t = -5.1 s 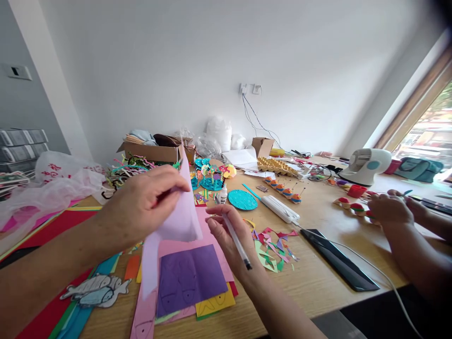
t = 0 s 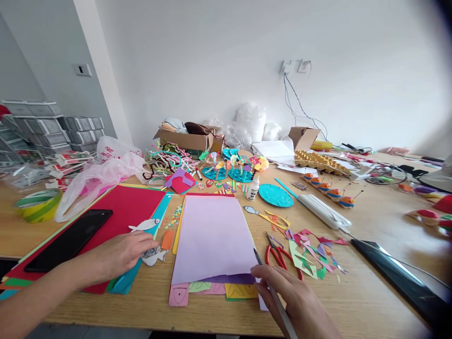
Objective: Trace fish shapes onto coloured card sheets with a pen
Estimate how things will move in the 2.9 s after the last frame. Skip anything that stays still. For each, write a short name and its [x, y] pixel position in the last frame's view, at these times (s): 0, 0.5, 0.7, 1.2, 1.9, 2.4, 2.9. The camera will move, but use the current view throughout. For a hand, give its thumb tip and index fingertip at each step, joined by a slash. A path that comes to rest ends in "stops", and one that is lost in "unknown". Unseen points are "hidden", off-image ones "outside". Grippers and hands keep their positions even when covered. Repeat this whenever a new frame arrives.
clear pen with black ends: [274, 296] [276, 295] [282, 298] [299, 306] [235, 282] [230, 266] [208, 281]
slim white paper fish template: [145, 225] [148, 224] [151, 222] [166, 229] [205, 247] [198, 244] [186, 255]
left hand: [132, 253]/[158, 252] [141, 226]/[152, 223] [143, 226]/[154, 226] [164, 221]/[177, 227] [200, 241]/[202, 248] [189, 234]/[200, 238] [173, 246]/[178, 265]

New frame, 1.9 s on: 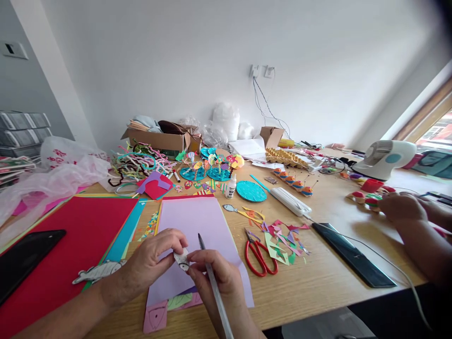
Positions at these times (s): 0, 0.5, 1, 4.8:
clear pen with black ends: [215, 289] [210, 273] [188, 293] [241, 236]
slim white paper fish template: [182, 258] [174, 256] [160, 269] [162, 268]
left hand: [177, 252]/[179, 260] [165, 246]/[177, 247] [147, 262]/[153, 283] [145, 279]/[162, 280]
right hand: [191, 270]/[188, 263] [180, 265]/[186, 256] [177, 288]/[167, 279] [226, 226]/[222, 227]

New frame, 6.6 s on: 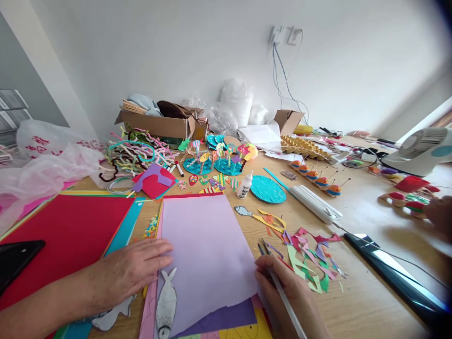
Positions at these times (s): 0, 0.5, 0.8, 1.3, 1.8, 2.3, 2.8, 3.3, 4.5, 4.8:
lilac card sheet: [203, 256] [201, 254] [202, 252] [202, 252] [204, 251] [206, 251] [193, 249] stops
clear pen with black ends: [282, 296] [272, 283] [269, 283] [268, 284] [272, 283] [284, 291] [185, 311] [185, 312] [191, 282] [187, 275]
slim white paper fish template: [167, 303] [167, 303] [167, 303] [167, 303] [167, 303] [167, 303] [159, 299] [162, 296] stops
right hand: [262, 271]/[256, 270] [257, 274]/[252, 273] [256, 271]/[250, 272] [255, 272]/[247, 273] [257, 268]/[251, 269] [259, 270]/[252, 262] [169, 321]/[164, 292] [168, 319]/[166, 291] [186, 272]/[171, 267] [187, 264]/[170, 263]

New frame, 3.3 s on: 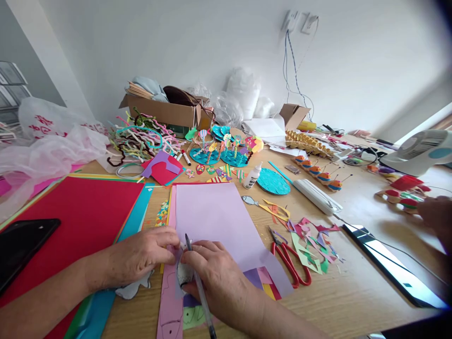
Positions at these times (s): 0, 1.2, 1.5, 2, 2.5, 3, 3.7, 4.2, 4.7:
clear pen with black ends: [200, 286] [205, 261] [200, 255] [216, 292] [215, 294] [211, 292] [207, 292] [199, 285] [199, 286]
slim white paper fish template: [184, 270] [187, 267] [186, 271] [190, 263] [191, 267] [189, 269] [186, 267] [183, 262] [184, 259]
left hand: [169, 255]/[175, 273] [166, 258]/[180, 273] [165, 259]/[180, 275] [178, 264]/[186, 262] [180, 253]/[185, 261] [180, 248]/[183, 257] [167, 259]/[174, 274] [170, 258]/[173, 277] [164, 259]/[182, 269]
right hand: [184, 292]/[182, 269] [199, 252]/[185, 247] [200, 246]/[183, 244] [213, 269]/[204, 267] [209, 281]/[199, 284] [203, 279]/[190, 278] [200, 277]/[187, 275] [191, 272]/[185, 269] [195, 272]/[187, 272]

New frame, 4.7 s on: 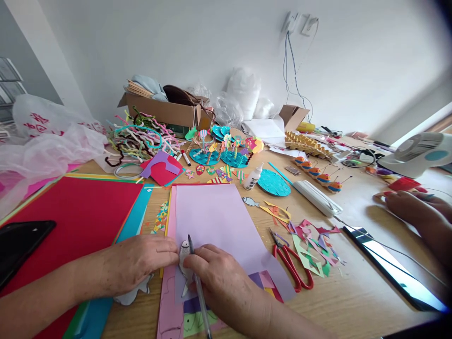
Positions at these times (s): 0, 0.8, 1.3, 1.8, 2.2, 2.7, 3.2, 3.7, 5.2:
clear pen with black ends: [200, 290] [201, 288] [204, 287] [205, 288] [204, 288] [205, 288] [204, 289] [226, 259] [205, 251]
left hand: [164, 262]/[182, 272] [171, 260]/[184, 274] [162, 265]/[184, 272] [159, 270]/[185, 275] [157, 257]/[176, 273] [161, 284]/[178, 291] [161, 281]/[185, 285] [161, 292]/[189, 280] [164, 294]/[190, 278]
right hand: [196, 276]/[187, 276] [194, 278]/[184, 274] [191, 279]/[182, 269] [193, 279]/[182, 272] [193, 279]/[182, 269] [192, 284]/[182, 269] [191, 282]/[182, 271] [195, 251]/[192, 260] [190, 262]/[184, 263]

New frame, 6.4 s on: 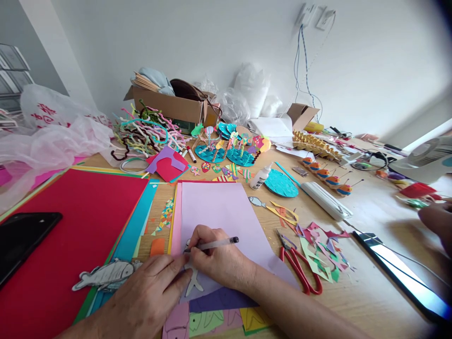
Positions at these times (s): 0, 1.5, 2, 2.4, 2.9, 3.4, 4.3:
clear pen with black ends: [212, 245] [214, 237] stops
left hand: [173, 288]/[195, 272] [178, 286]/[195, 268] [174, 284]/[194, 268] [174, 284]/[200, 262] [174, 285]/[201, 262] [173, 287]/[200, 261] [175, 276]/[199, 260]
right hand: [197, 254]/[193, 254] [199, 241]/[196, 241] stops

